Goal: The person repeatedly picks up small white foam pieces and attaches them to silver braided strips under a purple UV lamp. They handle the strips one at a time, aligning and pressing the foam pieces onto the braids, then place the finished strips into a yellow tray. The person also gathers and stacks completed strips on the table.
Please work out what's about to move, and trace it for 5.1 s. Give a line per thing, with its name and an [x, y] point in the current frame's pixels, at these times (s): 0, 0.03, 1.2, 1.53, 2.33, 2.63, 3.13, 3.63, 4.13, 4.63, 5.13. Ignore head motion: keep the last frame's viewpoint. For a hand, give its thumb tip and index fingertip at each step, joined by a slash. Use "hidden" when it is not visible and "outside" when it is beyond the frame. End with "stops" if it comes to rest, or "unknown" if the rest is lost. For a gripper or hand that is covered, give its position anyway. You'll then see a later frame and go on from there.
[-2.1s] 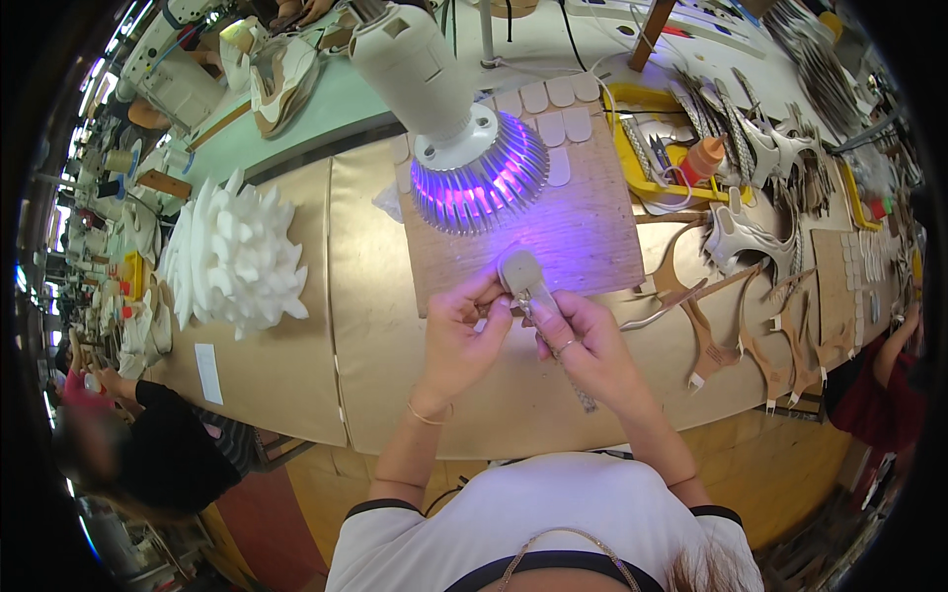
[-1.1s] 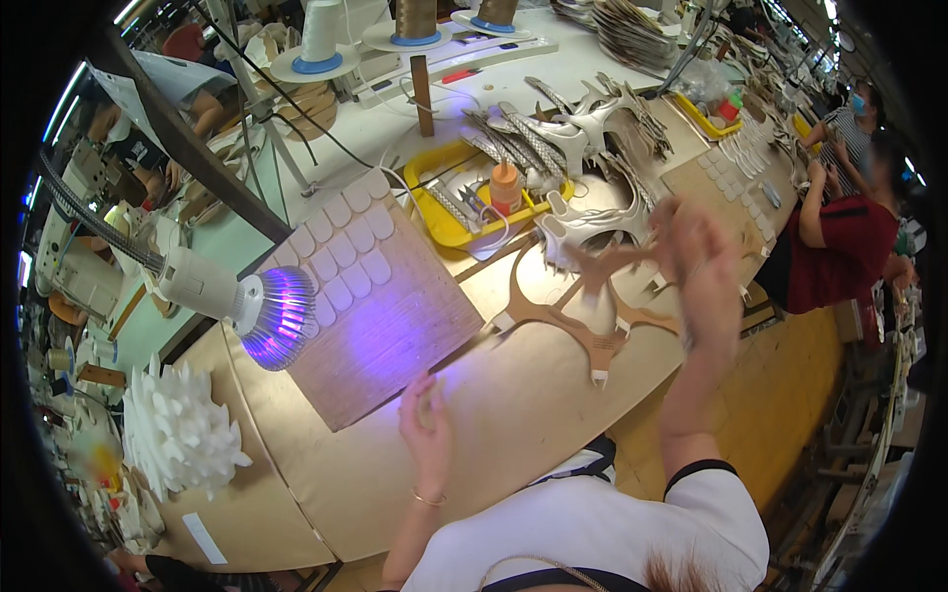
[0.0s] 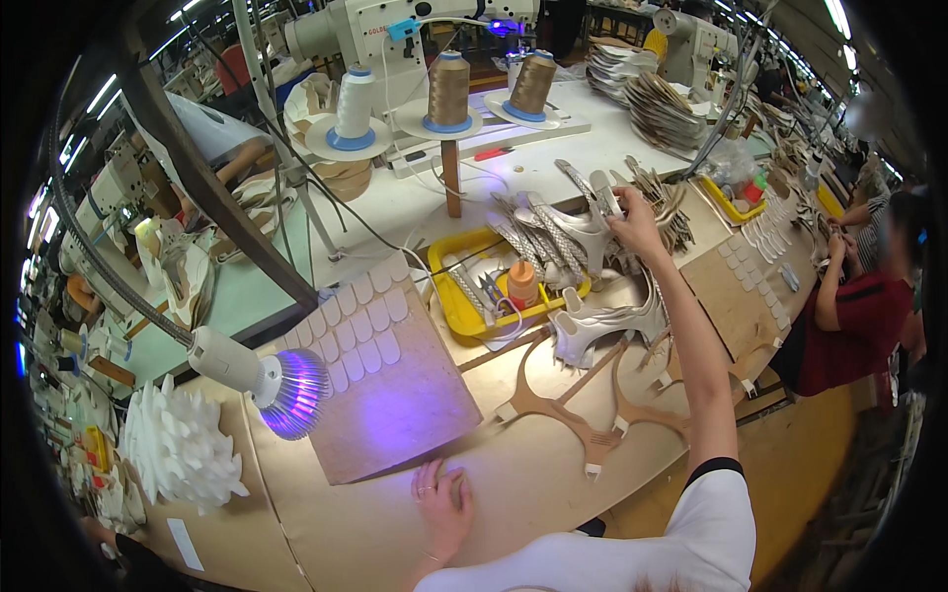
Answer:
silver braided shoe strap: [563, 416] [563, 416] [563, 416] [563, 416] [541, 426] [533, 481] [495, 509] [506, 474] [614, 497] [590, 503] [441, 431]
small white foam piece: [388, 348] [388, 348] [388, 348] [388, 348] [388, 348] [388, 348] [388, 348] [388, 348] [388, 348] [400, 396] [418, 455]
left hand: [467, 486]/[460, 473] [467, 486]/[460, 473] [463, 481]/[459, 468] [461, 478]/[457, 465] [456, 487]/[456, 478] [478, 505]/[474, 491] [492, 475]/[482, 457] [546, 514]/[512, 465] [370, 417]/[363, 405] [406, 352]/[398, 340] [407, 451]/[413, 455]
right hand: [608, 216]/[614, 189] [608, 214]/[614, 190] [621, 219]/[607, 207] [569, 208]/[584, 176] [547, 436]/[552, 409] [566, 489]/[560, 473] [544, 483]/[540, 461] [526, 449]/[514, 449] [712, 423]/[684, 409] [637, 436]/[621, 425] [460, 428]/[460, 412]

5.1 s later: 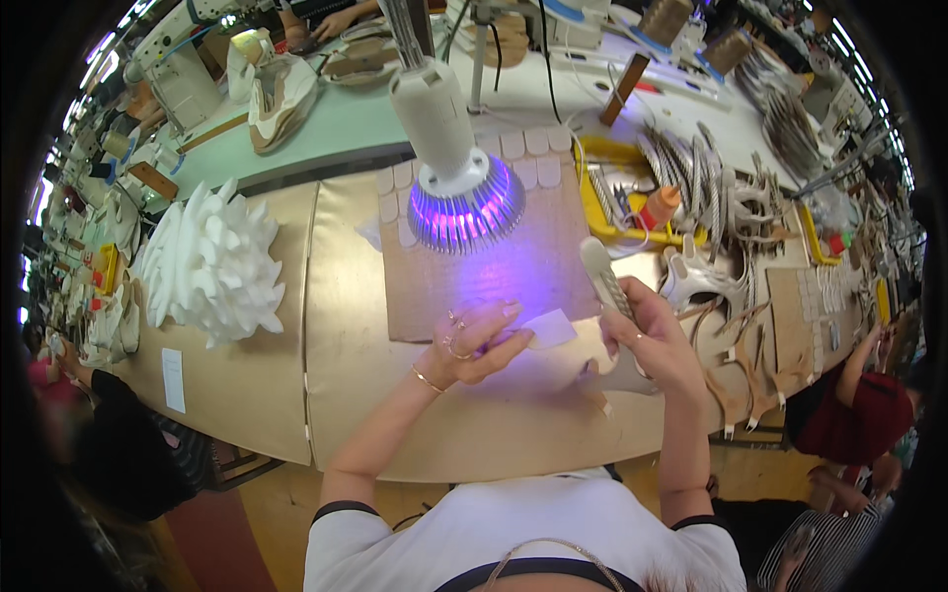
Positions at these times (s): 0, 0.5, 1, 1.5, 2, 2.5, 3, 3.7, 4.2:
silver braided shoe strap: [619, 303] [564, 303] [533, 334] [534, 331] [535, 330] [536, 330] [532, 330] [516, 323] [515, 319]
small white foam piece: [548, 330] [514, 302] [494, 294] [491, 292] [492, 292] [496, 296] [495, 297] [486, 283] [485, 285]
left hand: [509, 327]/[523, 332] [504, 324]/[499, 293] [486, 302]/[488, 274] [483, 312]/[481, 277] [483, 311]/[485, 280] [484, 318]/[487, 286] [482, 293]/[492, 290] [480, 283]/[484, 281] [494, 290]/[489, 279]
right hand: [599, 315]/[595, 301] [535, 301]/[544, 284] [525, 336]/[518, 342] [522, 330]/[517, 338] [522, 329]/[519, 338] [522, 329]/[519, 341] [521, 328]/[522, 342] [511, 312]/[502, 329] [509, 312]/[507, 334]

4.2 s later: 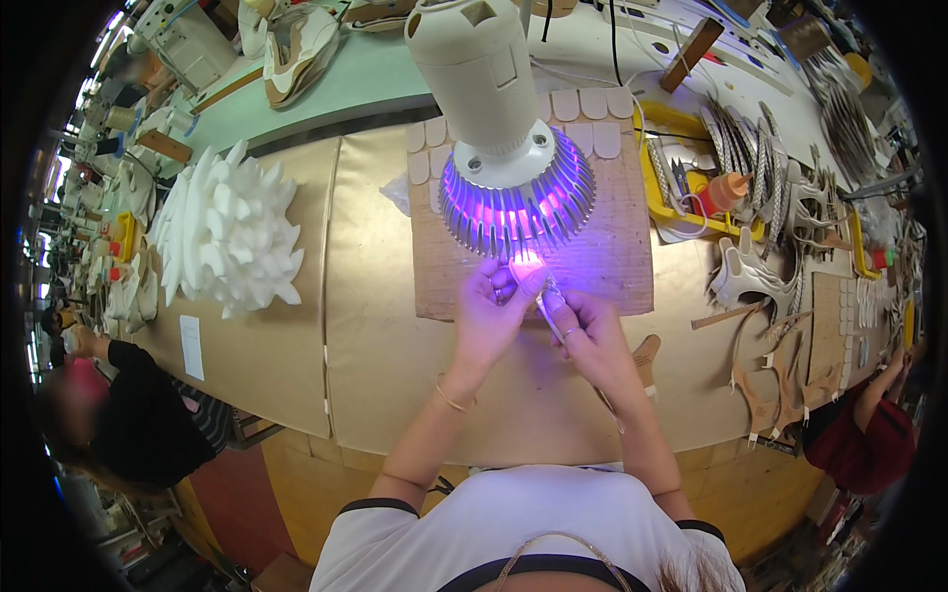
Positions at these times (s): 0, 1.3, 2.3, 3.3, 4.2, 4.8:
silver braided shoe strap: [557, 308] [554, 345] [804, 229] [772, 264] [828, 228] [814, 271]
silver braided shoe strap: [751, 401] [751, 401] [751, 401] [727, 389] [727, 405] [727, 405]
small white foam piece: [527, 269] [488, 294] hidden hidden hidden hidden
left hand: [535, 273]/[530, 257] [511, 301]/[512, 293] [569, 390]/[576, 370] outside [405, 534]/[502, 531] [603, 424]/[604, 418]
right hand: [551, 299]/[546, 321] [543, 345]/[546, 346] [809, 201]/[826, 195] [713, 354]/[725, 349] [822, 239]/[823, 242] [820, 269]/[811, 262]

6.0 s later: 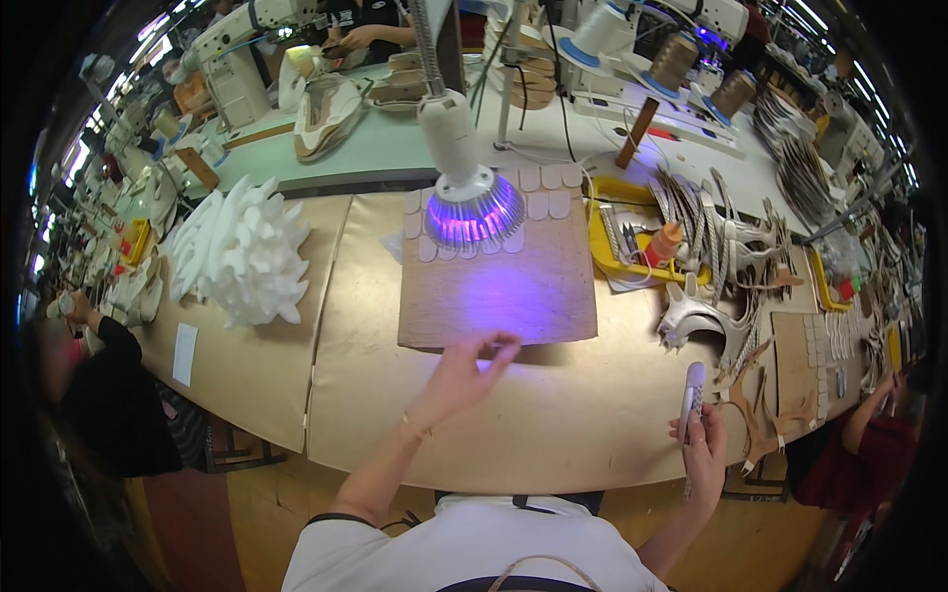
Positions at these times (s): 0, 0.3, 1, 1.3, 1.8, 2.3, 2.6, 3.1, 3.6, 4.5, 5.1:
silver braided shoe strap: [692, 417] [649, 392] [595, 349] [576, 356] [580, 354] [690, 432] [526, 329] [541, 330] [515, 322] stops
small white foam piece: [512, 240] [520, 267] [541, 346] [540, 355] [499, 312] [499, 292] [474, 292] [481, 287] stops
left hand: [515, 351]/[515, 340] [516, 256]/[505, 244] [507, 342]/[521, 341] [513, 352]/[518, 336] [485, 315]/[495, 309] [492, 309]/[489, 281] [473, 310]/[464, 283] [471, 297]/[466, 277] [484, 300]/[475, 274] [483, 310]/[475, 283] [479, 310]/[473, 286]
right hand: [693, 415]/[690, 407] [635, 386]/[635, 382] [586, 346]/[575, 349] [558, 353]/[553, 346] [575, 364]/[573, 348] [664, 453]/[670, 432] [519, 341]/[519, 331] [533, 337]/[537, 336] [506, 328]/[510, 324] stops

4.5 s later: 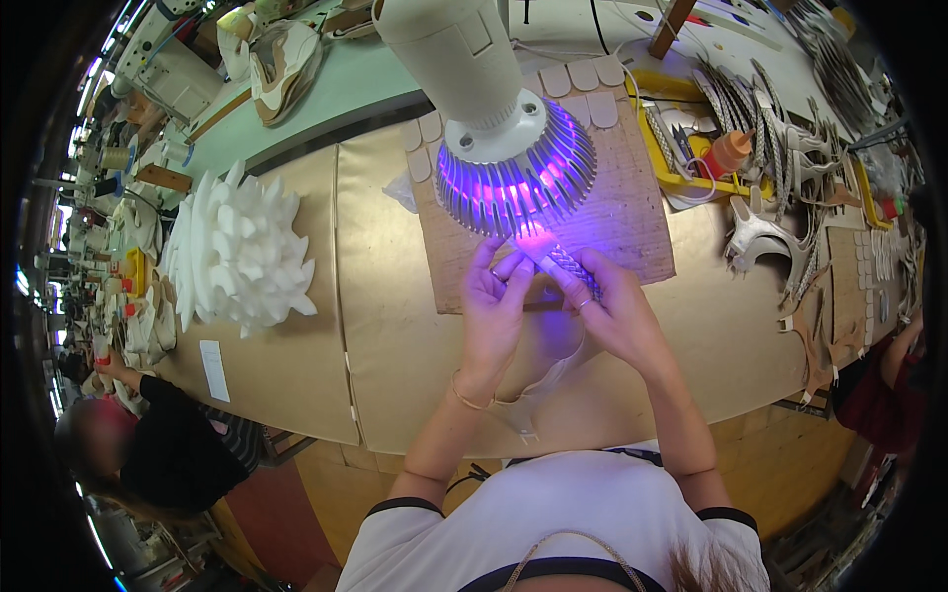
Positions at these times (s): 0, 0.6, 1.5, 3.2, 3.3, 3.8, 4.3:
silver braided shoe strap: [573, 277] [572, 277] [562, 290] [571, 296] stops
small white foam piece: [533, 246] [533, 247] [523, 260] [538, 271] [541, 276] [535, 269] [532, 280]
left hand: [530, 262]/[512, 225] [525, 263]/[510, 231] [527, 258]/[531, 233] [534, 301]/[499, 240] [530, 299]/[507, 245] [534, 300]/[473, 231] [534, 307]/[485, 235]
right hand: [562, 277]/[570, 276] [559, 279]/[567, 280] [554, 292]/[561, 297] [563, 302]/[559, 314] [567, 304]/[565, 314] [567, 300]/[568, 310] [563, 307]/[568, 321]

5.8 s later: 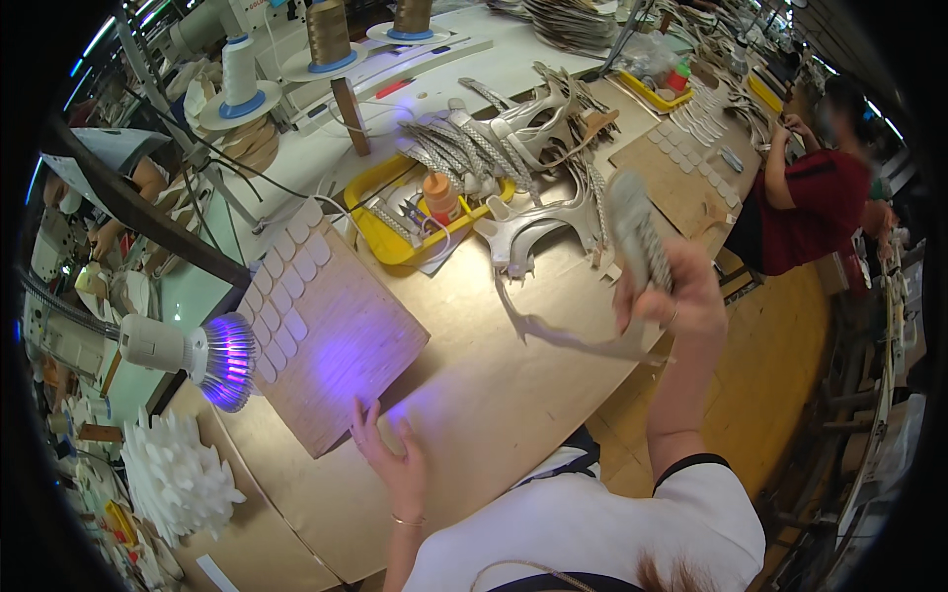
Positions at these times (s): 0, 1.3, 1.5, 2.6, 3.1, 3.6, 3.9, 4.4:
silver braided shoe strap: [649, 269] [566, 216] stops
silver braided shoe strap: hidden [671, 273] [669, 332] [430, 416] [416, 427] [421, 433] [489, 452] [437, 349]
left hand: [403, 422]/[375, 402] [429, 416]/[411, 399] [428, 423]/[410, 404] [380, 377]/[372, 355] [344, 401]/[367, 386] [349, 436]/[351, 412] [317, 349]/[305, 339] [293, 348]/[289, 339]
right hand: [627, 309]/[616, 275] [676, 295]/[667, 290] [661, 385]/[635, 381] [397, 407]/[385, 386] [388, 426]/[383, 411] [394, 449]/[403, 439] [590, 414]/[558, 424] [388, 317]/[383, 327]

